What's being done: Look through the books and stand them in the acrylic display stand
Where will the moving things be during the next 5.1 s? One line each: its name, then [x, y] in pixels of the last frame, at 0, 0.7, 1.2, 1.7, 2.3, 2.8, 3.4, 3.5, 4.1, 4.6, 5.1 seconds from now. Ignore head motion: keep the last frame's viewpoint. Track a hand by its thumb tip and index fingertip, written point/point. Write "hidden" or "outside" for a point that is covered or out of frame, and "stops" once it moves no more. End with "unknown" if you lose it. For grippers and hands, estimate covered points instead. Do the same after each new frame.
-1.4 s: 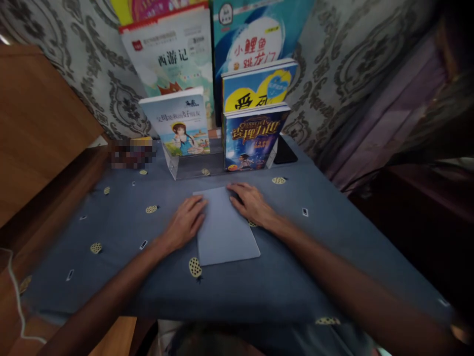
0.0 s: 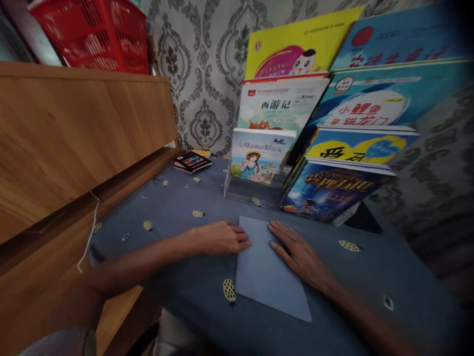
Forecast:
gray-blue notebook: [267, 261] [270, 257] [287, 226] [268, 244] stops
left hand: [237, 245]/[246, 248] [243, 240]/[258, 241] [255, 217]/[257, 217] [245, 229]/[246, 212] [245, 226]/[249, 217] [245, 226]/[250, 216] [244, 231]/[249, 223] [243, 239]/[249, 232] [241, 255]/[250, 249] [255, 221]/[260, 219] [302, 300]/[318, 296]
right hand: [270, 243]/[263, 226] [292, 254]/[270, 241] [299, 242]/[286, 241] [285, 246]/[292, 256] [286, 246]/[296, 256] [250, 229]/[243, 213] [281, 232]/[275, 217] [281, 232]/[275, 217] [282, 233]/[274, 218] [287, 228]/[279, 216] [287, 228]/[280, 214]

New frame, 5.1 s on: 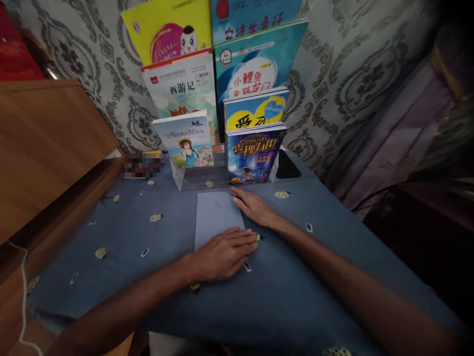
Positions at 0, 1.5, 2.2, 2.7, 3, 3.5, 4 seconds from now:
gray-blue notebook: [219, 220] [219, 221] [207, 212] [196, 197] [196, 192] [187, 162] [180, 136]
left hand: [249, 257]/[261, 247] [200, 211]/[199, 198] [188, 205]/[194, 196] [179, 202]/[188, 195] [180, 201]/[189, 194] [168, 169]/[174, 164] [166, 146]/[170, 138]
right hand: [233, 200]/[227, 190] [224, 222]/[225, 206] [225, 200]/[223, 195] [217, 200]/[211, 195] [215, 191]/[209, 186] [202, 164]/[203, 151] [200, 140]/[197, 128]

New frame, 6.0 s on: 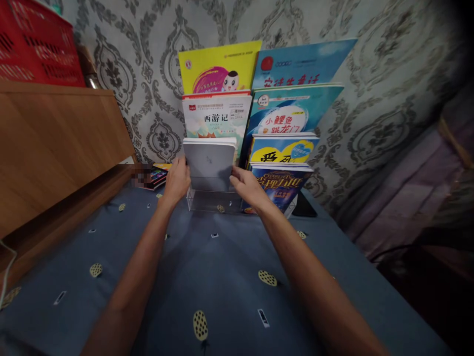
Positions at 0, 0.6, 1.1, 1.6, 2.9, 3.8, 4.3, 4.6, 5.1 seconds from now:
red and black folk culture book: [150, 178] [150, 178] [149, 177] [148, 185] [175, 247] [234, 253] stops
left hand: [186, 167]/[191, 160] [152, 185]/[150, 181] [154, 190]/[153, 180] [148, 197]/[153, 191] [151, 246]/[155, 236] [195, 244]/[202, 236] stops
right hand: [229, 177]/[221, 172] [228, 165]/[219, 161] [192, 237]/[194, 234] [192, 239]/[194, 239] [178, 257]/[173, 240] [213, 263]/[211, 244] [198, 267]/[190, 262] [211, 250]/[201, 239] [249, 240]/[239, 228]

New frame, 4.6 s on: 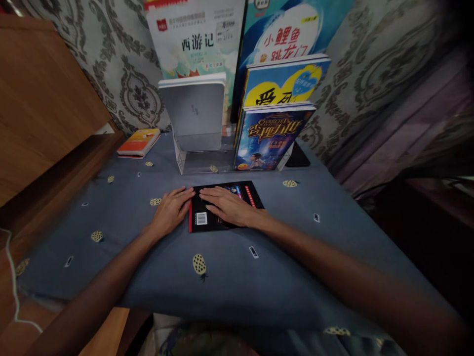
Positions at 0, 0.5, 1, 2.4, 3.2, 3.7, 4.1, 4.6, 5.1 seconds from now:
red and black folk culture book: [224, 206] [226, 205] [221, 216] [208, 212] [208, 213] [202, 213] [193, 215] stops
left hand: [189, 201]/[197, 193] [192, 201]/[197, 194] [203, 191]/[206, 185] [209, 191]/[218, 184] [214, 192]/[224, 183] [229, 198]/[224, 191] [227, 201]/[221, 196] [224, 192]/[219, 196] [225, 196]/[220, 198]
right hand: [206, 206]/[196, 198] [243, 194]/[233, 184] [249, 213]/[251, 217] [224, 202]/[219, 191] [223, 202]/[221, 181] [229, 190]/[224, 178] [236, 184]/[229, 179] [241, 181]/[233, 176] [236, 192]/[224, 184]

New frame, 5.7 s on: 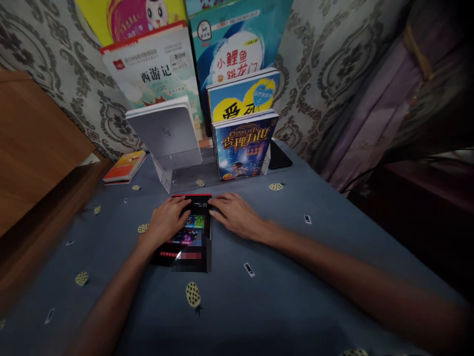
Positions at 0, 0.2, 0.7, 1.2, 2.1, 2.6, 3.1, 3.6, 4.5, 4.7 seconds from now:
red and black folk culture book: [185, 230] [198, 218] [193, 217] [193, 216] [193, 215] [193, 216] [193, 218] [190, 220] stops
left hand: [188, 209]/[191, 201] [189, 208]/[191, 200] [184, 206]/[191, 197] [184, 206]/[191, 197] [208, 248]/[210, 238] [206, 240]/[209, 243] [202, 241]/[209, 238] [180, 219]/[190, 213] [173, 209]/[183, 206] [171, 208]/[182, 202]
right hand: [209, 211]/[205, 207] [207, 200]/[205, 195] [204, 207]/[202, 196] [205, 206]/[203, 194] [215, 213]/[206, 206] [217, 220]/[206, 218] [215, 228]/[205, 225] [175, 293]/[160, 272] [220, 260]/[202, 253] [214, 240]/[201, 232]

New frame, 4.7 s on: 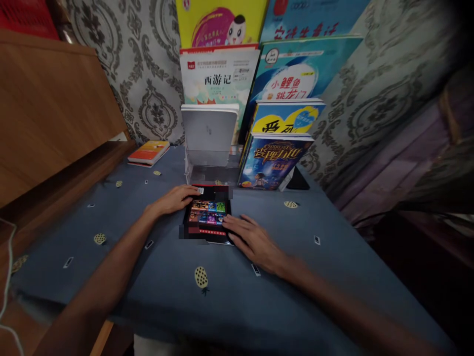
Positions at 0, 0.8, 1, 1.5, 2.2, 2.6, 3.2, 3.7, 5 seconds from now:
red and black folk culture book: [207, 212] [208, 212] [208, 212] [215, 241] [228, 264] [235, 211] [222, 213] [222, 217] [220, 218]
left hand: [191, 198]/[201, 195] [191, 198]/[202, 193] [192, 199]/[203, 194] [194, 220]/[207, 214] [199, 235]/[212, 235] [201, 189]/[213, 187] [202, 193]/[199, 187] [204, 201]/[208, 192] [203, 201]/[212, 194]
right hand: [230, 235]/[218, 225] [226, 215]/[216, 206] [226, 215]/[217, 206] [237, 255]/[225, 232] [272, 267]/[250, 259] [259, 206]/[244, 210] [236, 194]/[236, 208] [241, 197]/[239, 203] [239, 193]/[228, 187]

